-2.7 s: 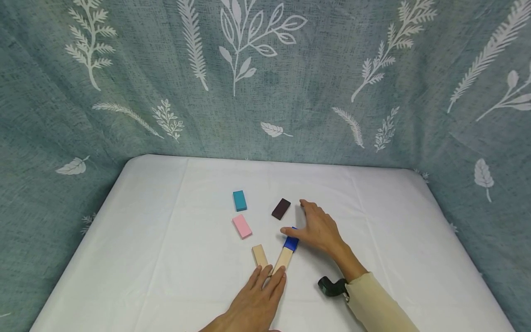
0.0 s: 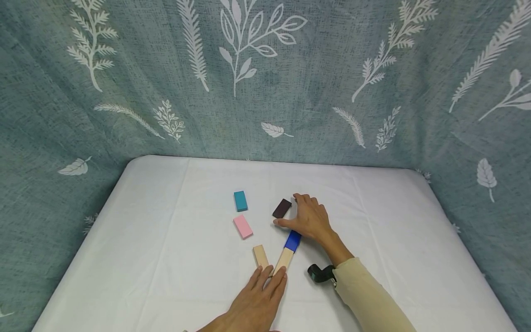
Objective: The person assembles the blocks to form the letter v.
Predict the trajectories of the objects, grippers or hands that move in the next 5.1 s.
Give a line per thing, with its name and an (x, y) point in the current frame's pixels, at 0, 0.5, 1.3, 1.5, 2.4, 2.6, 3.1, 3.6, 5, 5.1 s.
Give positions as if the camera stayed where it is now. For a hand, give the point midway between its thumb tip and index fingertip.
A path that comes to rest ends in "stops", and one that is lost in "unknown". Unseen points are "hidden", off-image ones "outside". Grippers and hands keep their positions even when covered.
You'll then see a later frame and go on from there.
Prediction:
dark brown block: (282, 209) (282, 209) (282, 209) (282, 209) (282, 209) (283, 209) (284, 211) (285, 211) (301, 215) (301, 215)
right hand: (291, 206) (290, 207) (287, 206) (287, 206) (287, 206) (287, 207) (288, 208) (289, 209) (304, 213) (305, 214)

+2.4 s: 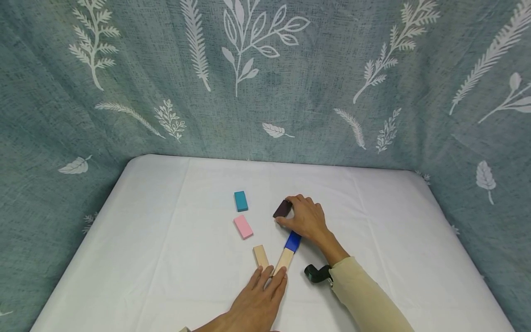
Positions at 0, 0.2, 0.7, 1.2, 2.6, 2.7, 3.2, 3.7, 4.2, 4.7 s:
dark brown block: (283, 209) (283, 209) (284, 211) (286, 212) (301, 216) stops
right hand: (287, 207) (287, 207) (289, 208) (289, 209) (305, 214) stops

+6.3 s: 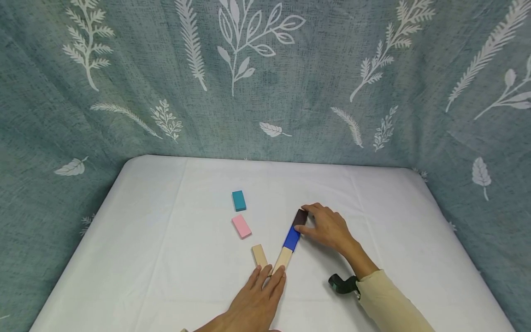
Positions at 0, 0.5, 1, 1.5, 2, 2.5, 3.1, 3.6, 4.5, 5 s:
left hand: (292, 299) (292, 299) (292, 299) (290, 291) (283, 274) (271, 255) (262, 243) (256, 232) (248, 224) (250, 224)
right hand: (304, 215) (305, 217) (306, 223) (303, 232) (292, 241) (286, 247) stops

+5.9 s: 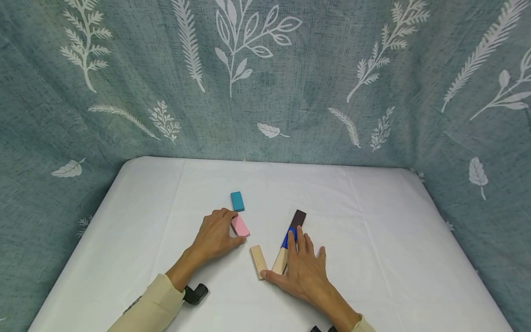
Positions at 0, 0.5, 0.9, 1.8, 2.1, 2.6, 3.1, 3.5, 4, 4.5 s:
pink block: (240, 226) (240, 226) (241, 225) (248, 230) (249, 232) stops
left hand: (248, 224) (248, 224) (250, 224) (256, 228) (258, 230) stops

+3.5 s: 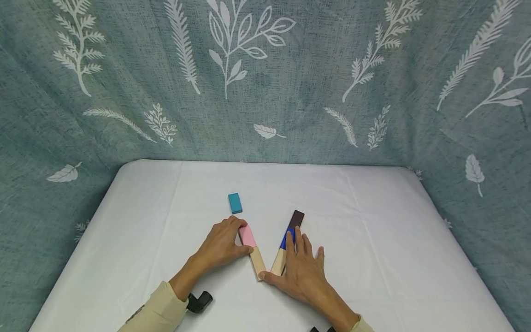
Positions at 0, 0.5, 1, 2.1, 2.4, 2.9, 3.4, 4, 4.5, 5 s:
left hand: (256, 234) (256, 234) (256, 233) (256, 223) (253, 215) (247, 208) (242, 199) stops

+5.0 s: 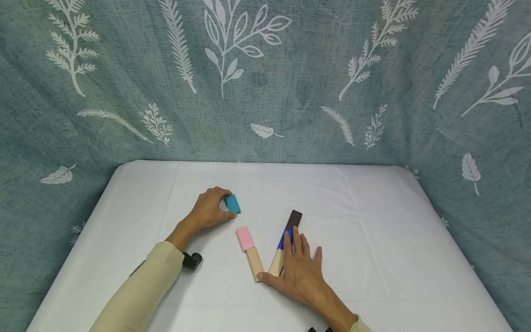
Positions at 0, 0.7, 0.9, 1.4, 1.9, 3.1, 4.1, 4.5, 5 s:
teal block: (233, 204) (233, 203) (232, 202) (234, 205) (237, 211) (238, 215) stops
left hand: (241, 202) (240, 201) (240, 201) (242, 203) (245, 209) (246, 213) stops

